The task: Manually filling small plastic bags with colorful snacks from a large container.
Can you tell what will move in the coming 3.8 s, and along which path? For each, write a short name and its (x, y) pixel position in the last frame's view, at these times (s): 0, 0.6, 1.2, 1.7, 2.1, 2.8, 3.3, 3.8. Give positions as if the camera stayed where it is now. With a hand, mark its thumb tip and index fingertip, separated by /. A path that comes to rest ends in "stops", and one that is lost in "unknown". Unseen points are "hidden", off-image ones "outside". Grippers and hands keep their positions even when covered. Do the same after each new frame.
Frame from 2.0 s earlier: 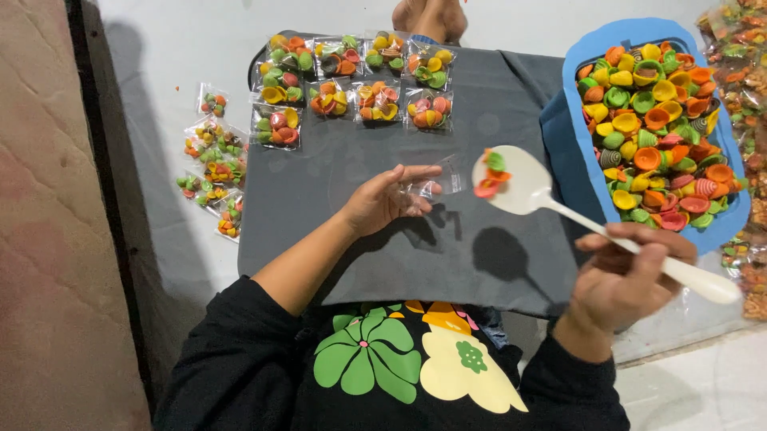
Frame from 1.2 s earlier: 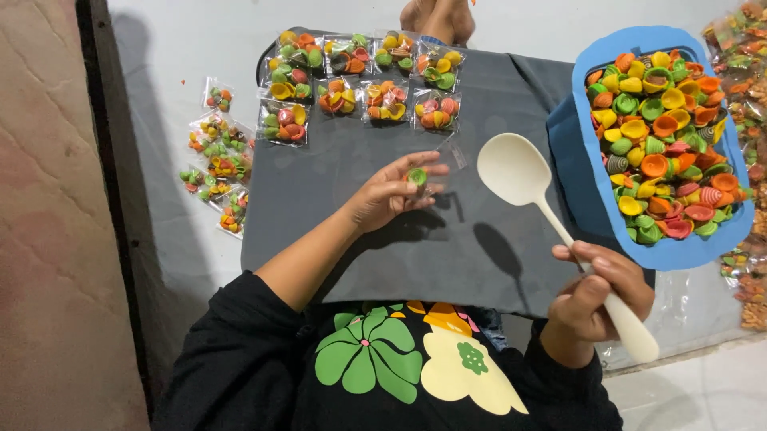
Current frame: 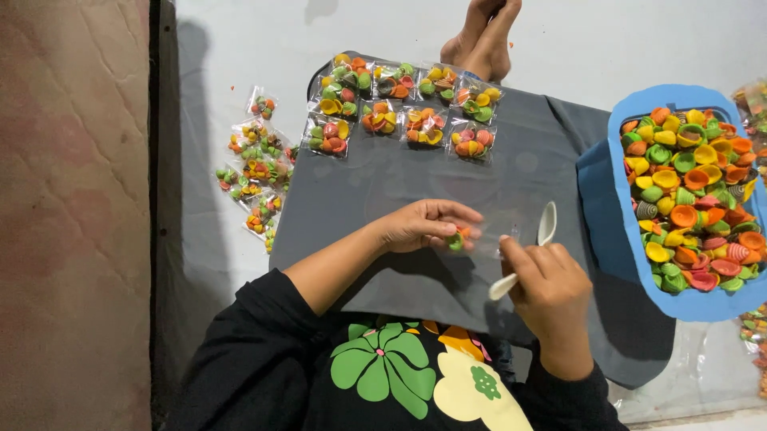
white plastic spoon: (536, 249) outside (727, 310) (720, 311) (723, 308) (732, 303) outside (659, 283)
small clear bag of snacks: (470, 237) (450, 203) (458, 208) (467, 211) (462, 211) (464, 212) (468, 213) (476, 220)
left hand: (453, 226)/(476, 214) (439, 209)/(452, 182) (445, 215)/(458, 186) (448, 219)/(463, 193) (446, 219)/(462, 194) (447, 218)/(463, 193) (450, 222)/(463, 202) (453, 224)/(465, 204)
right hand: (506, 250)/(504, 239) outside outside outside outside outside outside (757, 346)/(756, 319)

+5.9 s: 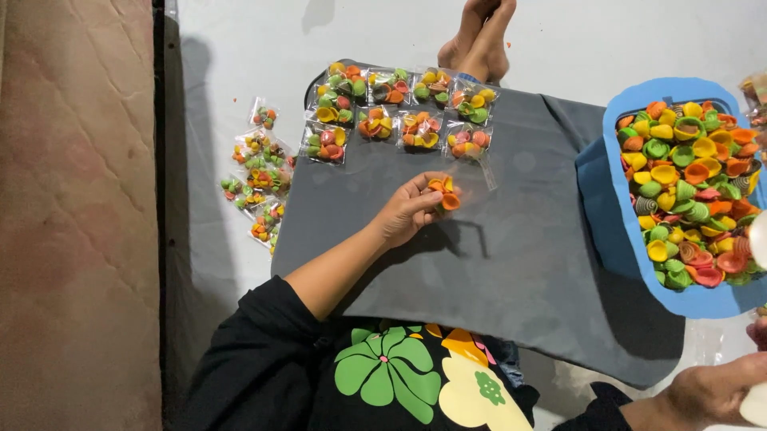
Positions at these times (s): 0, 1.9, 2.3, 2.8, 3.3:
white plastic spoon: (760, 257) hidden outside outside outside

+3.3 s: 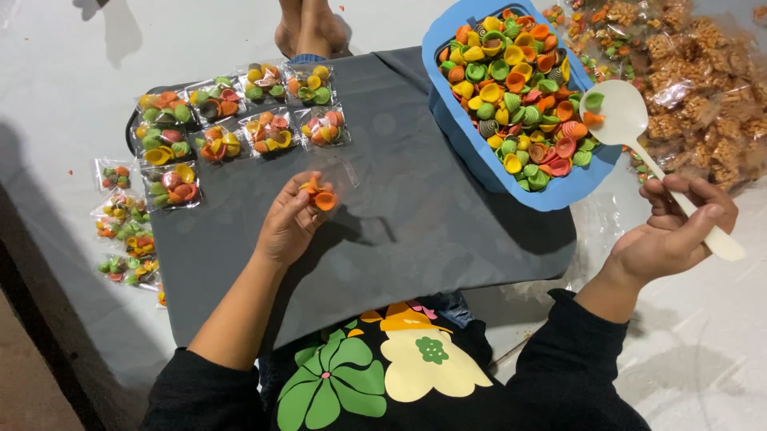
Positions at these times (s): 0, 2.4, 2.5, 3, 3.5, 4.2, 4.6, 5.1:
white plastic spoon: (647, 159) hidden (574, 162) (501, 180) (472, 190) (453, 193) (445, 193) (438, 191)
small clear bag of snacks: (324, 190) (346, 191) stops
left hand: (305, 195)/(314, 176) (319, 193)/(335, 180) (320, 193)/(335, 178) (322, 194)/(335, 179) (324, 192)/(337, 177) (326, 197)/(336, 175) stops

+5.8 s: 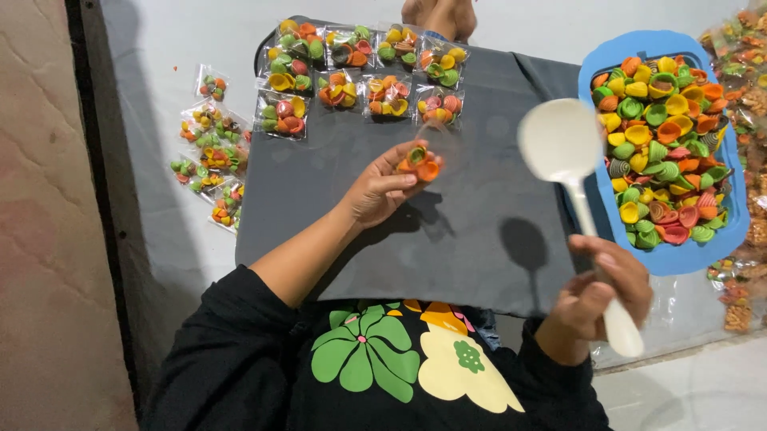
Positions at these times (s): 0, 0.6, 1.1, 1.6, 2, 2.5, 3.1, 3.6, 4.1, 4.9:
white plastic spoon: (580, 206) (538, 192) (531, 185) (524, 185) stops
small clear bag of snacks: (423, 160) (410, 155) (414, 161) (420, 167) (425, 175) (430, 173) (426, 177) (421, 174) (426, 181) (426, 188)
left hand: (418, 177)/(424, 141) (407, 160)/(407, 135) (407, 152)/(416, 145) (412, 160)/(416, 143) (418, 169)/(420, 157) (428, 182)/(426, 171) (429, 180)/(427, 174) (430, 185)/(427, 166) (423, 171)/(426, 166) (416, 171)/(418, 158)
right hand: (603, 282)/(602, 260) (509, 238)/(516, 218) (533, 255)/(511, 220) (484, 232)/(486, 185) (415, 186)/(424, 151) (426, 181)/(430, 169) (428, 179)/(432, 174) (432, 175)/(434, 168) (432, 175)/(434, 167) (441, 175)/(438, 168)

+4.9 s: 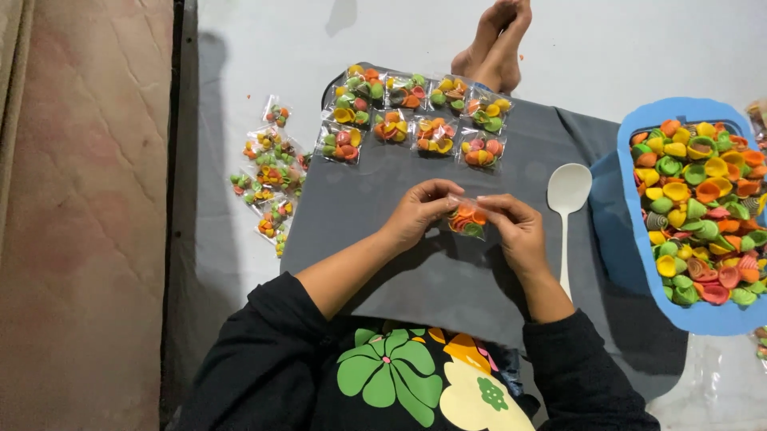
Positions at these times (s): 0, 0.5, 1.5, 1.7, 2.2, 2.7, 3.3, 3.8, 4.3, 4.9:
small clear bag of snacks: (467, 219) (471, 217) (479, 195) (488, 194) (472, 196) (475, 188) (386, 149) (381, 155) stops
left hand: (457, 203)/(461, 191) (458, 200)/(468, 188) (463, 207)/(472, 185) (469, 214)/(471, 192) (468, 207)/(462, 189) (456, 194)/(445, 163) (329, 200)/(315, 172) (356, 240)/(351, 211) (362, 241)/(359, 210) (485, 228)/(509, 224)
right hand: (482, 208)/(480, 202) (492, 221)/(482, 213) (459, 215)/(485, 193) (483, 206)/(500, 192) (474, 208)/(488, 189) (484, 194)/(501, 172) (393, 151)/(400, 131) (425, 208)/(432, 170) (715, 366)/(725, 348) (685, 376)/(679, 361)

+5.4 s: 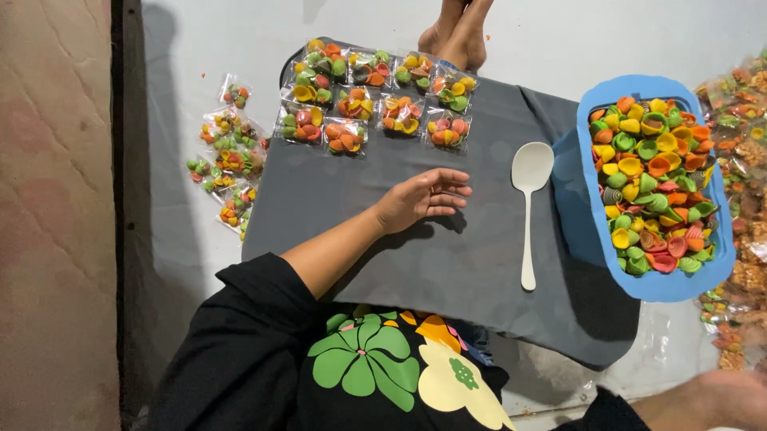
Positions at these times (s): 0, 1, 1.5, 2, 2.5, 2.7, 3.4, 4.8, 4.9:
stack of empty clear bags: hidden (462, 194) (469, 197) (484, 227) stops
empty clear plastic bag: hidden (429, 158) (415, 154) (432, 158) (484, 246) (503, 234) (428, 288) (459, 236) (462, 234)
left hand: (433, 180)/(463, 176) (451, 191)/(466, 168) (438, 172)/(454, 158) (451, 186)/(459, 194) (462, 230)/(465, 224) (464, 224)/(475, 208) (408, 280)/(403, 274) (443, 225)/(434, 225) (449, 231)/(444, 231)
right hand: outside/(763, 350) (444, 223)/(475, 176) (461, 227)/(488, 184) (469, 254)/(504, 199) (486, 241)/(493, 235) (503, 230)/(513, 230) (441, 289)/(450, 246) (481, 247)/(497, 230) (466, 241)/(476, 223)

